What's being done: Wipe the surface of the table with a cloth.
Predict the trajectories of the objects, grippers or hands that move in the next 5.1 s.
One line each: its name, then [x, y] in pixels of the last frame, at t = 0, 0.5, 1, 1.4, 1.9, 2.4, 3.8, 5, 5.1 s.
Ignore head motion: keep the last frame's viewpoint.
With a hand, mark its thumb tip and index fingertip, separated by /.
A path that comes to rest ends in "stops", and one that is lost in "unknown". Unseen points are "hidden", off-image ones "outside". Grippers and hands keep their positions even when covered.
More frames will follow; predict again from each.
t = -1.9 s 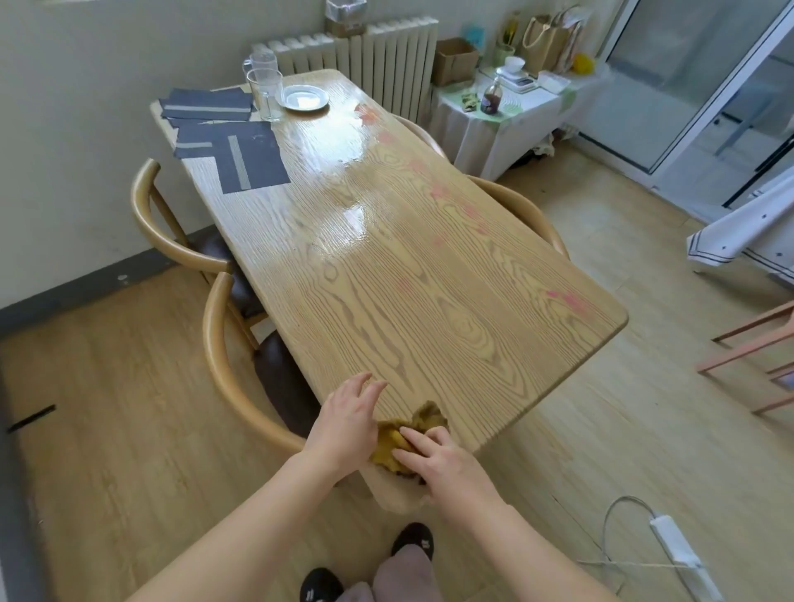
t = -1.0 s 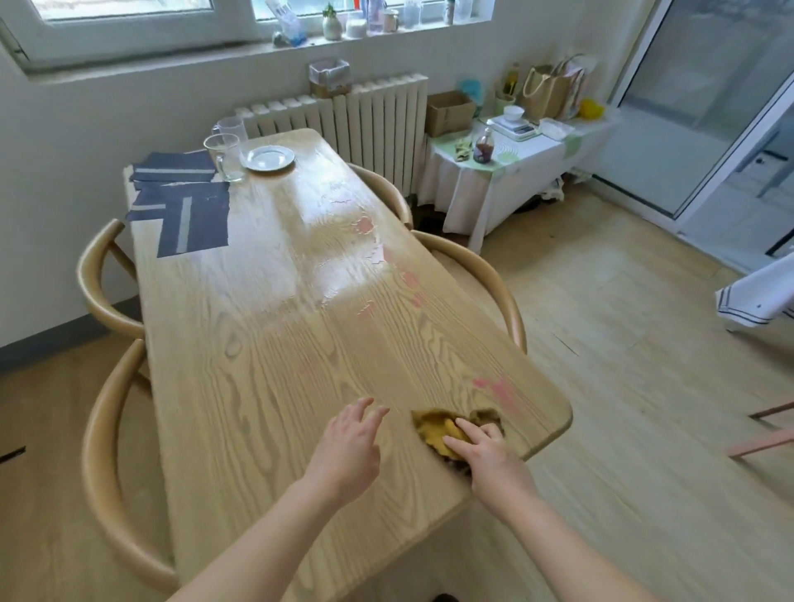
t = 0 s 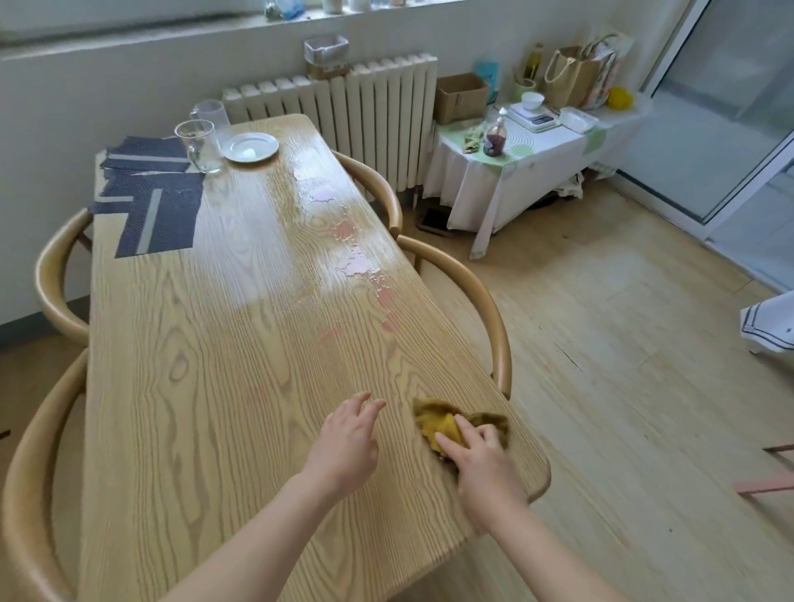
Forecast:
yellow cloth: [454, 429] [456, 380] [365, 386] [407, 354] [339, 344] [320, 368] [338, 314] [370, 264] [361, 287]
left hand: [370, 431]/[383, 387] [343, 395]/[355, 355] [317, 374]/[324, 339] [292, 364]/[296, 328] [285, 351]/[284, 319] [278, 350]/[274, 319] [307, 307]/[304, 279] [298, 321]/[290, 293] [305, 325]/[296, 296]
right hand: [462, 458]/[436, 422] [464, 404]/[443, 377] [377, 406]/[354, 382] [405, 373]/[395, 346] [353, 359]/[328, 337] [334, 385]/[299, 372] [347, 333]/[324, 325] [385, 279]/[363, 262] [378, 301]/[352, 285]

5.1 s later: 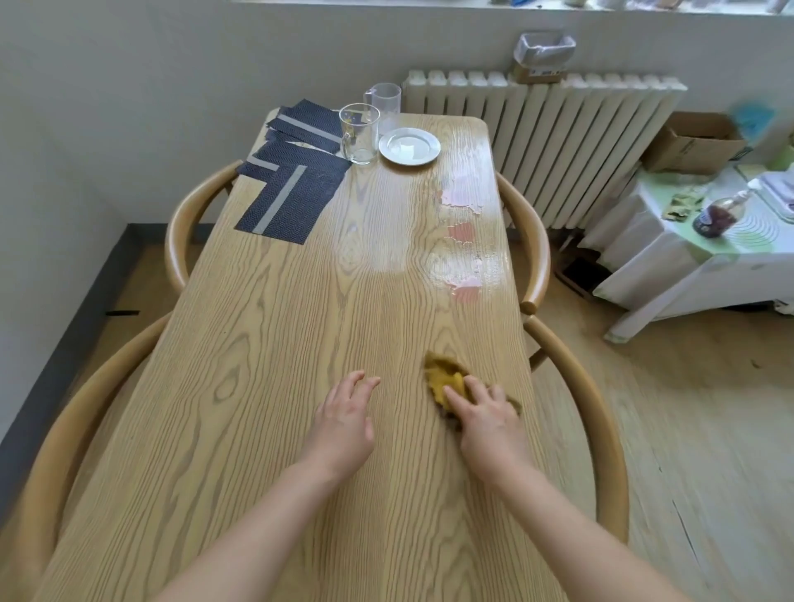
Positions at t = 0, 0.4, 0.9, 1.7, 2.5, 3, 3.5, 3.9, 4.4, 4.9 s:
yellow cloth: [455, 386] [478, 508] outside outside outside [626, 299] [474, 285] [454, 280] [458, 289] [461, 224]
left hand: [367, 409]/[374, 367] [383, 457]/[399, 410] [479, 574]/[498, 494] outside/[793, 485] [688, 345]/[670, 292] [542, 308]/[524, 267] [475, 304]/[451, 277] [451, 300]/[427, 279] [440, 292]/[417, 271] [440, 280]/[417, 258]
right hand: [469, 416]/[446, 378] [476, 490]/[452, 467] outside/[564, 582] outside outside [624, 289]/[608, 278] [497, 291]/[471, 290] [481, 282]/[452, 280] [479, 298]/[450, 297] [479, 234]/[450, 223]

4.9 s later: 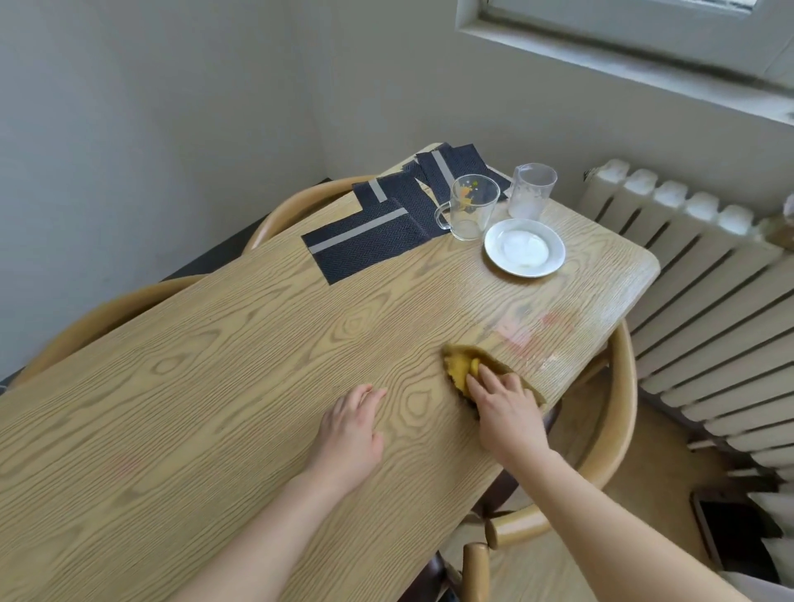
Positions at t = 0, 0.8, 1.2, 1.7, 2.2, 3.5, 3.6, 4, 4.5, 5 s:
yellow cloth: [478, 375] [451, 388] [454, 405] [543, 406] [594, 295] [476, 339] [500, 321] [499, 327] [522, 304] [474, 348]
left hand: [379, 423]/[381, 378] [401, 409]/[404, 365] [417, 404]/[421, 356] [476, 411]/[490, 357] [516, 335]/[519, 298] [464, 339]/[461, 305] [461, 338]/[458, 304] [449, 338]/[446, 304] [438, 340]/[433, 305] [437, 346]/[432, 311]
right hand: [486, 403]/[468, 364] [472, 419]/[436, 385] [485, 425]/[450, 396] [561, 429]/[537, 384] [613, 315]/[600, 287] [493, 364]/[478, 342] [513, 344]/[502, 323] [502, 358]/[482, 334] [531, 324]/[510, 300] [505, 370]/[470, 355]

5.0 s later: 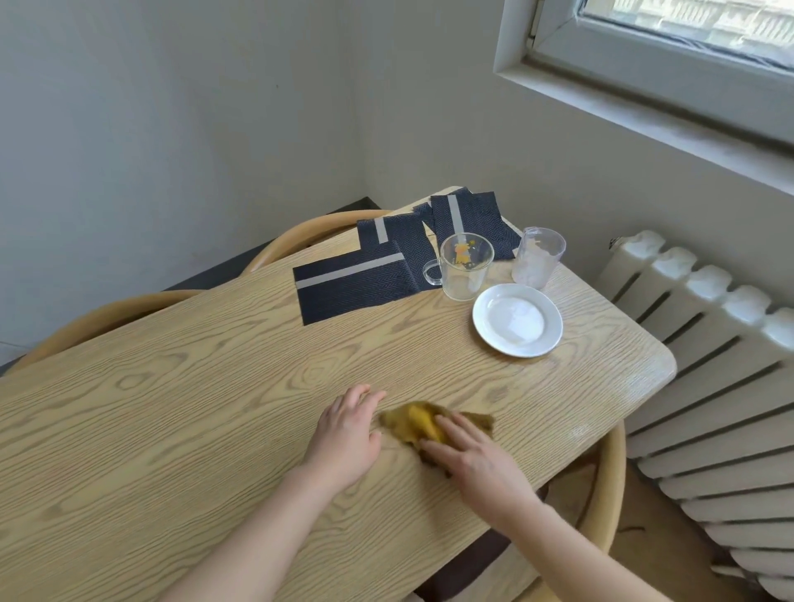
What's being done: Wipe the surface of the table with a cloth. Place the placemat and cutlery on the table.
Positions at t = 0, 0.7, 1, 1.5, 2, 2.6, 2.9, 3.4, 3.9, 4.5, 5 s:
yellow cloth: [428, 428] [433, 438] [400, 456] [342, 520] [331, 526] [378, 493] [402, 379] [425, 446] [437, 436] [624, 334] [614, 354]
left hand: [379, 423]/[385, 381] [383, 437]/[387, 393] [330, 452]/[336, 405] [270, 488]/[278, 432] [299, 483]/[299, 494] [344, 441]/[351, 428] [375, 377]/[378, 377] [386, 418]/[382, 414] [419, 368]/[419, 364] [544, 326]/[550, 323] [496, 331]/[475, 313]
right hand: [456, 462]/[421, 435] [438, 509]/[413, 474] [423, 483]/[390, 450] [346, 504]/[335, 507] [365, 475]/[358, 487] [424, 474]/[406, 442] [456, 391]/[428, 375] [478, 418]/[456, 382] [445, 431]/[455, 424] [632, 342]/[641, 307] [611, 313]/[616, 295]

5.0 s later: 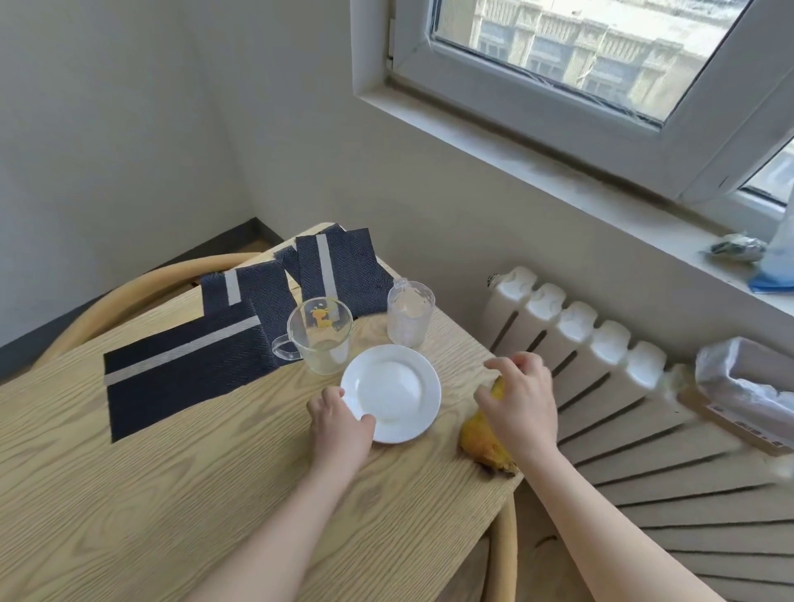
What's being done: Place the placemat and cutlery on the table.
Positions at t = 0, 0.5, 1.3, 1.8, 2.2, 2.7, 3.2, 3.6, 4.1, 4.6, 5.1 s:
yellow cloth: [488, 437] [499, 425] stops
small white plate: [391, 393] [436, 389] stops
glass mug with yellow print: [320, 335] [320, 335] [355, 328] [383, 331] [388, 325] stops
clear plastic measuring cup: [409, 313] [409, 313] [421, 305] [426, 307] stops
navy placemat with grey stripe: [187, 370] [187, 370] [187, 370] [187, 370] [187, 370] [187, 370] [187, 370] [187, 370] [196, 366] [205, 368] [133, 425]
left hand: [365, 415]/[342, 392] [409, 414]/[405, 389] [368, 348]/[326, 288] [376, 361]/[341, 291] [254, 410]/[207, 329] outside [43, 523]/[17, 448] [151, 417]/[121, 387] [147, 392]/[134, 405] [162, 425]/[145, 418] [55, 517]/[41, 498]
right hand: [483, 383]/[488, 358] [466, 387]/[462, 362] [427, 307]/[414, 306] [438, 310]/[418, 288] [354, 356]/[330, 337] [176, 505]/[151, 473] [196, 451]/[183, 425] [241, 373]/[247, 348] [242, 363]/[260, 355] [254, 356]/[272, 357] [224, 432]/[207, 403]

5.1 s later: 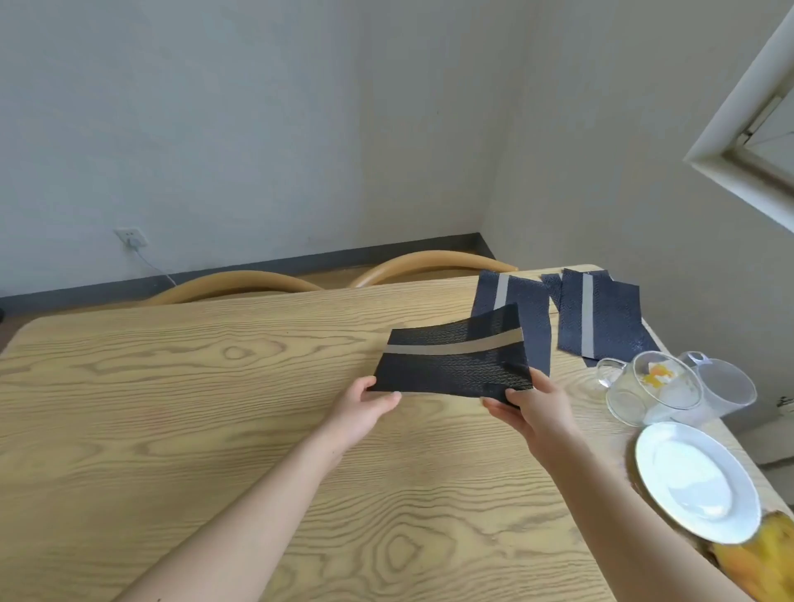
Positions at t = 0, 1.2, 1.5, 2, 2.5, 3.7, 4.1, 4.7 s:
navy placemat with grey stripe: [455, 359] [229, 545] [239, 550] [246, 554] [243, 553] [146, 550] [146, 550] hidden
navy placemat with grey stripe: [519, 308] [519, 308] [519, 308] [519, 308] [519, 308] [519, 308] [519, 308] [507, 332]
left hand: [399, 391]/[377, 373] outside/[11, 596] outside outside/[93, 585] outside/[80, 589] [392, 469]/[401, 408] [485, 393]/[483, 345] [486, 381]/[484, 340]
right hand: [510, 399]/[502, 371] outside outside outside/[158, 593] outside/[145, 597] [446, 456]/[450, 409] [526, 388]/[526, 355] [505, 377]/[506, 356]

